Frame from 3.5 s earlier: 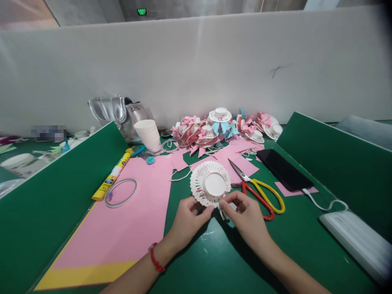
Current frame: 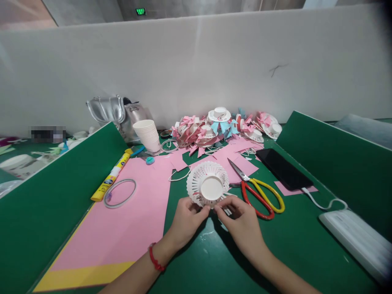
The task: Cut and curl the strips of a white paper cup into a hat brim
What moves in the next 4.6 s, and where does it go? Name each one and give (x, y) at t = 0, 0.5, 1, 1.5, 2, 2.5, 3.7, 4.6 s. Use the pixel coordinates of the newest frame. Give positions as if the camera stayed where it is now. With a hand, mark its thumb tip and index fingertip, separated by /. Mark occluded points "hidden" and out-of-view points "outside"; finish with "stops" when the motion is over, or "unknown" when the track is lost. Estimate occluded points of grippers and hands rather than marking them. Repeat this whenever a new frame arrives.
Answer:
right hand: (216, 207)/(217, 212) (218, 204)/(223, 209) (216, 204)/(220, 209) (215, 207)/(217, 210) (214, 208)/(216, 212) (217, 205)/(221, 204) stops

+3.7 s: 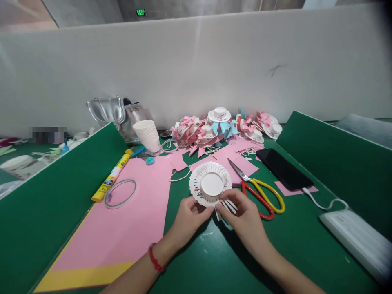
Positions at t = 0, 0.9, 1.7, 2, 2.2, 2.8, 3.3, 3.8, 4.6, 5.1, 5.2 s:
white paper cup hat with woven brim: (211, 184) (213, 183) (207, 184) (206, 182) (206, 184) (205, 185) (205, 184) (205, 185) (202, 184) (209, 189) (209, 189)
left hand: (218, 207)/(217, 198) (214, 204)/(216, 201) (210, 205)/(209, 202) (214, 203)/(213, 192) (213, 205)/(214, 198) (213, 204)/(214, 195) (214, 204)/(213, 194) (214, 204)/(213, 195) (210, 200)/(209, 195) (213, 207)/(215, 200) (214, 209)/(215, 201)
right hand: (218, 206)/(221, 200) (220, 202)/(222, 202) (220, 202)/(219, 203) (214, 208)/(213, 210) (213, 209)/(213, 211) (213, 208)/(213, 212) (214, 209)/(214, 212) (214, 210)/(213, 213) (223, 207)/(218, 210) (222, 205)/(221, 207) (222, 205)/(221, 207)

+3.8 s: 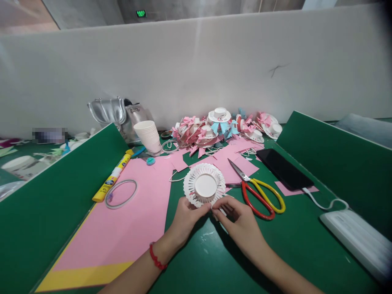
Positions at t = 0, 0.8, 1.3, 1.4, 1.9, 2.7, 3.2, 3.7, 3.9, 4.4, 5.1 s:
white paper cup hat with woven brim: (205, 185) (202, 184) (210, 189) (209, 189) (210, 187) (213, 186) (207, 183) (206, 182) (206, 183) (200, 182) (212, 192)
left hand: (214, 204)/(214, 195) (211, 200)/(210, 196) (213, 207)/(215, 200) (215, 209)/(215, 201) (215, 208)/(215, 202) (218, 208)/(218, 202) (214, 202)/(213, 197) (212, 203)/(211, 203) (211, 203)/(206, 211) (209, 200)/(208, 192) (212, 211)/(213, 205)
right hand: (215, 210)/(213, 213) (223, 207)/(218, 210) (223, 205)/(222, 207) (223, 205)/(222, 207) (219, 202)/(224, 207) (219, 204)/(225, 206) (220, 206)/(219, 207) (214, 212)/(212, 213) (214, 212)/(213, 215) (217, 214)/(212, 214) (223, 204)/(220, 206)

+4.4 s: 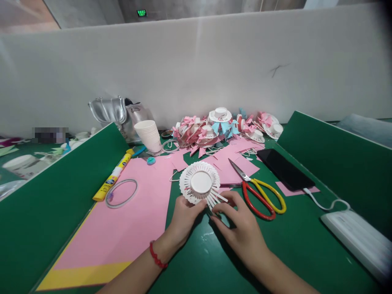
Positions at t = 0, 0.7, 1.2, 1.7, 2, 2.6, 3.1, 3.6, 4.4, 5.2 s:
white paper cup hat with woven brim: (200, 182) (213, 192) (212, 186) (211, 186) (213, 184) (208, 182) (208, 182) (203, 182) (210, 187) (215, 188)
left hand: (209, 200)/(209, 191) (213, 211)/(213, 205) (216, 210)/(216, 205) (217, 207)/(217, 200) (218, 207)/(219, 201) (213, 201)/(211, 196) (212, 203)/(211, 204) (211, 200)/(208, 202) (211, 206)/(210, 206) (216, 208)/(215, 203)
right hand: (218, 214)/(213, 214) (224, 204)/(221, 206) (220, 202)/(224, 207) (219, 203)/(223, 204) (220, 202)/(228, 205) (221, 204)/(220, 205) (214, 213)/(212, 216) (220, 213)/(214, 213) (223, 205)/(221, 209) (220, 203)/(225, 206)

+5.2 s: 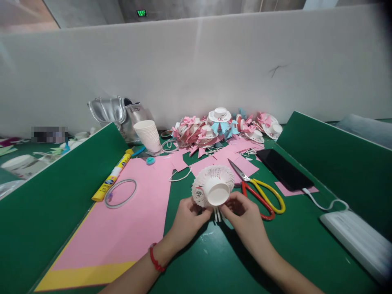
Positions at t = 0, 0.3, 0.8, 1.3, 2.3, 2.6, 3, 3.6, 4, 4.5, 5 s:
white paper cup hat with woven brim: (214, 189) (210, 184) (210, 184) (208, 183) (208, 185) (202, 183) (205, 185) (212, 188) (213, 188) (206, 185) (209, 185)
left hand: (215, 208)/(214, 203) (215, 205)/(215, 196) (211, 205)/(210, 200) (211, 203)/(211, 195) (212, 203)/(209, 207) (208, 199)/(208, 193) (209, 201)/(210, 201) (213, 209)/(213, 207) (216, 209)/(214, 206) (210, 203)/(210, 202) (214, 205)/(214, 197)
right hand: (219, 203)/(224, 206) (217, 202)/(225, 189) (216, 204)/(228, 192) (213, 208)/(212, 209) (215, 217)/(214, 216) (218, 217)/(211, 215) (222, 208)/(217, 212) (220, 202)/(220, 206) (219, 204)/(223, 208) (220, 203)/(221, 204) (216, 201)/(218, 205)

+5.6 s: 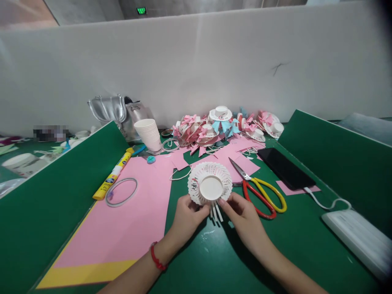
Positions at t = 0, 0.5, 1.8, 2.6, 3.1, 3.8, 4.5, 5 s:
left hand: (212, 203)/(211, 200) (218, 205)/(216, 201) (215, 204)/(216, 199) (214, 203)/(213, 203) (214, 208)/(215, 202) (220, 208)/(220, 198) (216, 203)/(214, 194) (218, 204)/(215, 195)
right hand: (219, 199)/(223, 210) (215, 202)/(215, 203) (221, 202)/(219, 205) (220, 202)/(219, 206) (221, 202)/(220, 207) (221, 203)/(222, 204) (223, 203)/(226, 204) (214, 204)/(218, 202)

